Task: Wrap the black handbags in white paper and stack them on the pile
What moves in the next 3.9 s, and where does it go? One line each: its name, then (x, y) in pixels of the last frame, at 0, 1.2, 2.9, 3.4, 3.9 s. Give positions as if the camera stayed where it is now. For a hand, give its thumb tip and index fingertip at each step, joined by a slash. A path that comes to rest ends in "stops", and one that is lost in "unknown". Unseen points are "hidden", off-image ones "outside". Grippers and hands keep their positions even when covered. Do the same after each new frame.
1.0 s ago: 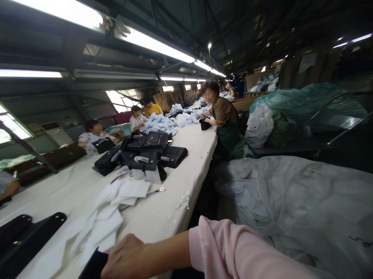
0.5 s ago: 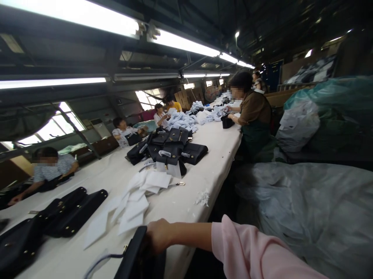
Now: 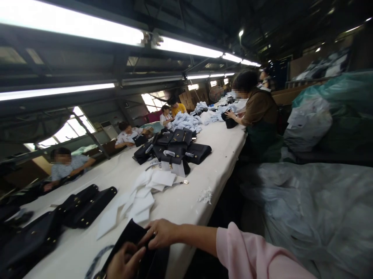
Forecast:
black handbag with gold clasp: (139, 254) (130, 274) (205, 183) (198, 131) (191, 141)
right hand: (148, 246)/(138, 241) (159, 227)/(159, 223) (224, 177)/(225, 177) (207, 133)/(208, 135) (202, 168)/(201, 168)

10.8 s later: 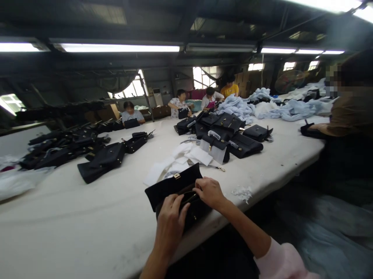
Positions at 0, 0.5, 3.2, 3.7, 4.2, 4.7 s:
black handbag with gold clasp: (182, 201) (180, 214) (179, 237) (180, 232) (178, 226) (183, 228)
white paper sheet: hidden hidden (161, 222) (174, 224) (171, 217) (169, 224)
left hand: (184, 205)/(184, 197) (177, 219)/(180, 222) (172, 234)/(178, 230) (174, 234)/(179, 225) (163, 227)/(164, 224) (161, 235)/(164, 232)
right hand: (195, 188)/(198, 190) (182, 190)/(183, 190) (171, 228)/(171, 229) (183, 222)/(180, 223) (178, 218)/(169, 221) (176, 218)/(175, 219)

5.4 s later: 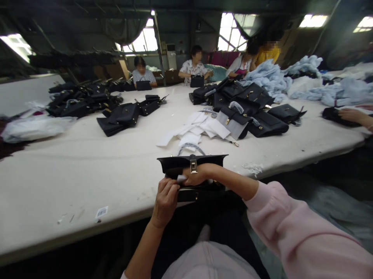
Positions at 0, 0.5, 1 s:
left hand: (176, 189)/(180, 190) (181, 186)/(181, 185) (186, 187)/(185, 182)

